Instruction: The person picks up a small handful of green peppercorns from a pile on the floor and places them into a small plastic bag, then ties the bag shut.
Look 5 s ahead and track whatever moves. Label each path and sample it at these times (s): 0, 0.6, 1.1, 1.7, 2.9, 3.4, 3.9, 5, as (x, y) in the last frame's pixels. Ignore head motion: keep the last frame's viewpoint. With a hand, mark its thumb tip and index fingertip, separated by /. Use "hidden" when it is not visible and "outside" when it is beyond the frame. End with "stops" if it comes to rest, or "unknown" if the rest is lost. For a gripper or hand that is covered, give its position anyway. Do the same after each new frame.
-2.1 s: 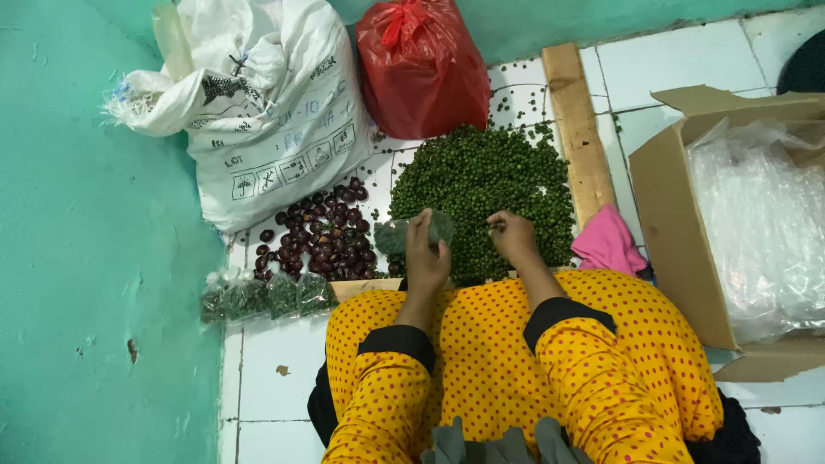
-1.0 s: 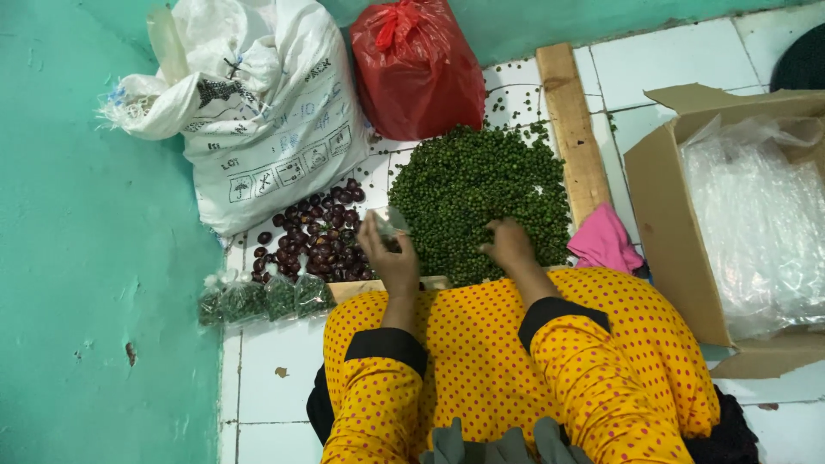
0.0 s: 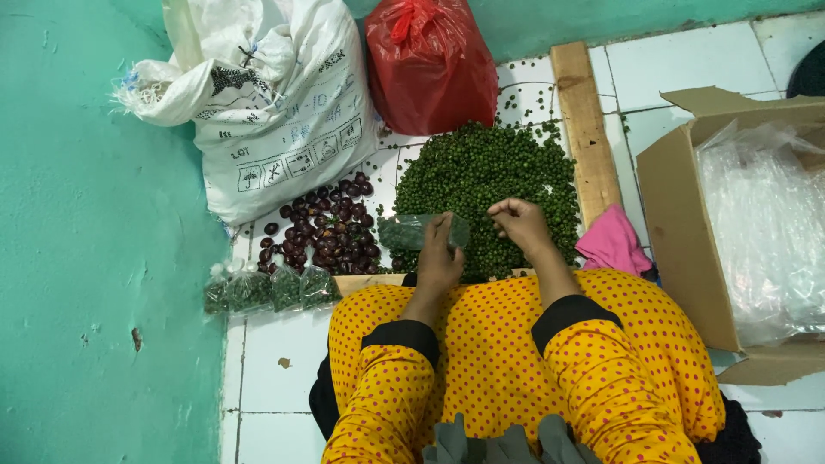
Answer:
small clear plastic bag of green peppercorns: (419, 232) (374, 224) (410, 226) (413, 230) (409, 224) (412, 227) (390, 221) (412, 227)
left hand: (456, 249)/(451, 214) (386, 232)/(364, 205) (421, 232)/(410, 202) (443, 238)/(437, 206) (428, 234)/(417, 204) (445, 239)/(438, 205) (394, 231)/(373, 206) (446, 238)/(441, 205)
right hand: (495, 215)/(491, 211) (501, 232)/(503, 218) (495, 223)/(493, 215) (465, 214)/(456, 200) (498, 221)/(492, 208) (471, 215)/(459, 207) (500, 235)/(498, 222) (478, 215)/(478, 206)

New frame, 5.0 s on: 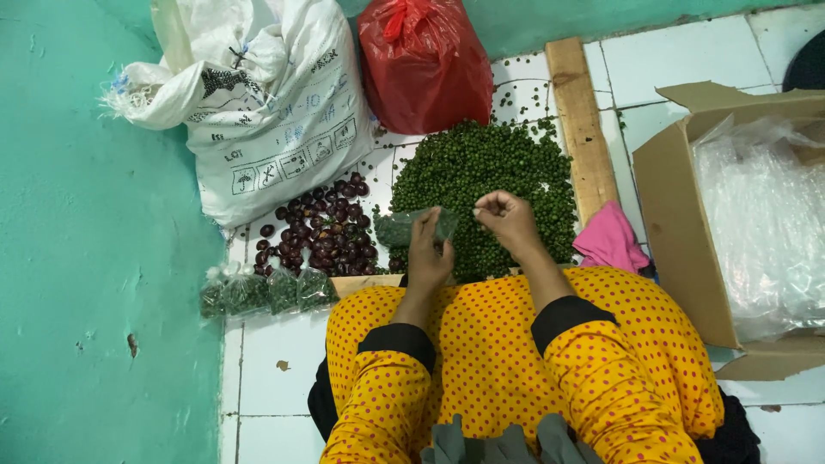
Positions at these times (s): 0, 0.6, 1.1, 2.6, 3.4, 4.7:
small clear plastic bag of green peppercorns: (410, 227) (384, 222) (409, 225) (398, 219) (475, 222) (473, 223)
left hand: (445, 237)/(439, 204) (393, 232)/(371, 205) (430, 233)/(419, 201) (399, 232)/(382, 204) (468, 243)/(447, 218) (489, 263)/(462, 239)
right hand: (477, 213)/(477, 204) (497, 234)/(499, 222) (481, 242)/(479, 235) (475, 207)/(475, 195) (483, 205)/(473, 207) (484, 205)/(477, 201)

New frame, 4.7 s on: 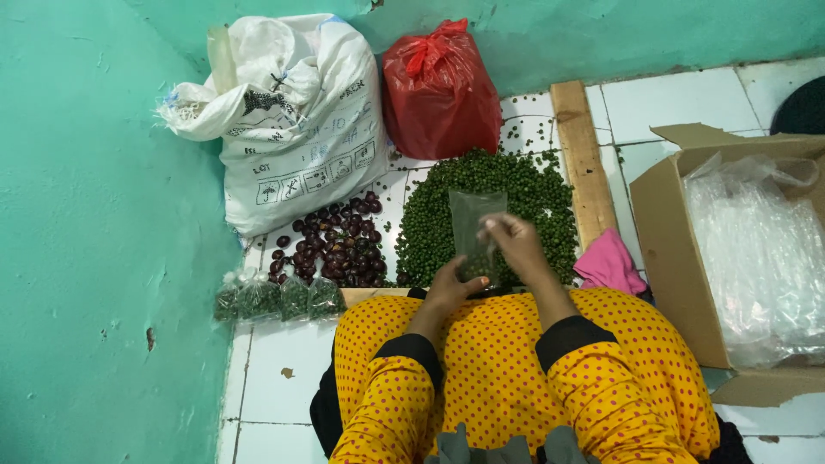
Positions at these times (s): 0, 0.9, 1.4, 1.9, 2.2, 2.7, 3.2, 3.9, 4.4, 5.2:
small clear plastic bag of green peppercorns: (476, 241) (466, 244) (466, 248) (481, 252) (477, 246) (487, 253) (478, 243) (469, 246) (480, 261) (481, 270)
left hand: (489, 279)/(465, 258) (490, 276)/(477, 258) (487, 271)/(480, 255) (493, 282)/(485, 266) (489, 279)/(484, 266) (495, 284)/(485, 266) (491, 286)/(481, 268) (495, 288)/(491, 269) (493, 281)/(480, 264) (496, 304)/(489, 289)
right hand: (486, 223)/(480, 220) (486, 230)/(493, 206) (488, 239)/(486, 237) (494, 220)/(493, 219) (474, 274)/(488, 232) (496, 222)/(488, 210) (447, 261)/(461, 260) (447, 277)/(458, 259) (480, 233)/(465, 224) (475, 232)/(460, 228)

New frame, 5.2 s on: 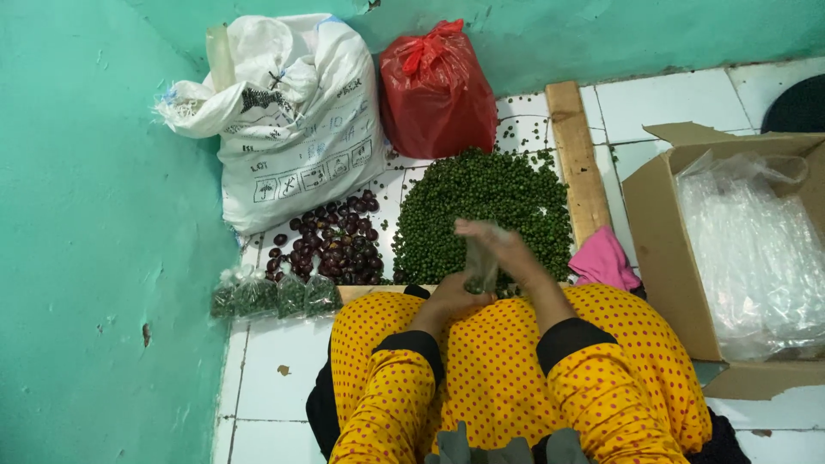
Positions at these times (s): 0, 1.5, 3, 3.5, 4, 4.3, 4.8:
small clear plastic bag of green peppercorns: (480, 267) (478, 243) (432, 263) (438, 270) (433, 280) (435, 285) (435, 270)
left hand: (495, 300)/(487, 286) (486, 272)/(476, 259) (417, 242)/(425, 242) (367, 252)/(387, 247) (393, 244)/(407, 246) (388, 238)/(402, 255) (369, 254)/(376, 253)
right hand: (473, 228)/(459, 225) (447, 248)/(459, 248) (444, 288)/(450, 284) (457, 281)/(458, 284) (444, 294)/(444, 299) (442, 295)/(439, 294) (455, 272)/(454, 277)

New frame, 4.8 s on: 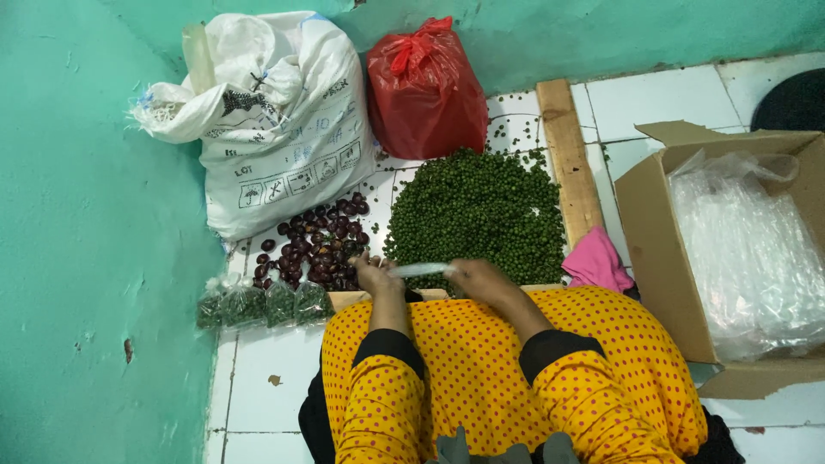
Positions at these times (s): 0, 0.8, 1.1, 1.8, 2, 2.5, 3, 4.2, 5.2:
small clear plastic bag of green peppercorns: (427, 269) (424, 257) (426, 275) (432, 247) (427, 258) (442, 230) (427, 259) (460, 253) (462, 245)
left hand: (360, 254)/(367, 252) (426, 251)/(429, 249) (385, 247)/(394, 248) (446, 247)/(448, 249) (418, 245)/(424, 242) (447, 247)/(430, 236) (418, 243)/(423, 243) (455, 253)/(459, 266) (457, 255)/(460, 255)
right hand: (448, 271)/(446, 276) (433, 273)/(435, 284) (436, 286)/(440, 296) (447, 275)/(451, 282) (435, 277)/(438, 282) (455, 260)/(460, 264) (433, 280)/(438, 284) (466, 237)/(470, 227) (476, 236)/(474, 221)

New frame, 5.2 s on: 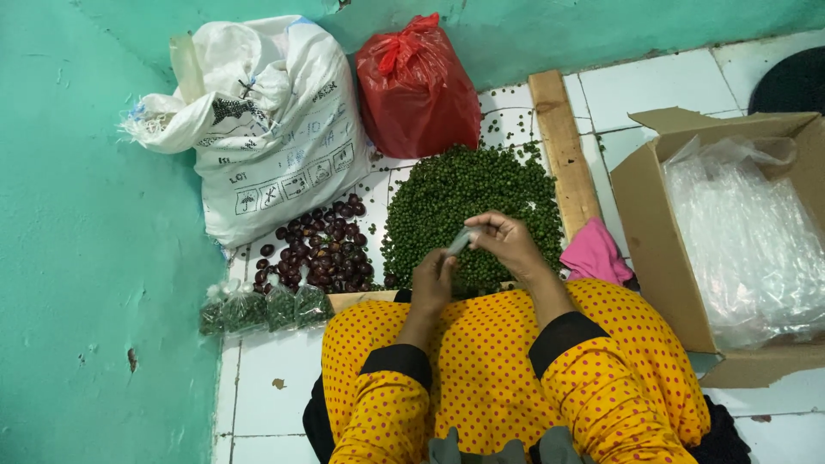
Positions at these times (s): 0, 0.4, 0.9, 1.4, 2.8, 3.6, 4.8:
small clear plastic bag of green peppercorns: (456, 246) (444, 253) (438, 247) (430, 265) (433, 285) (436, 264) (442, 267)
left hand: (451, 256)/(455, 257) (427, 280)/(433, 261) (423, 252)/(425, 247) (409, 252)/(409, 244) (428, 254)/(423, 253) (437, 257)/(433, 247) (447, 258)/(446, 259)
right hand: (469, 237)/(466, 223) (465, 240)/(464, 234) (466, 241)/(465, 234) (442, 264)/(441, 262) (448, 257)/(440, 258) (439, 273)/(446, 263) (451, 255)/(444, 251)

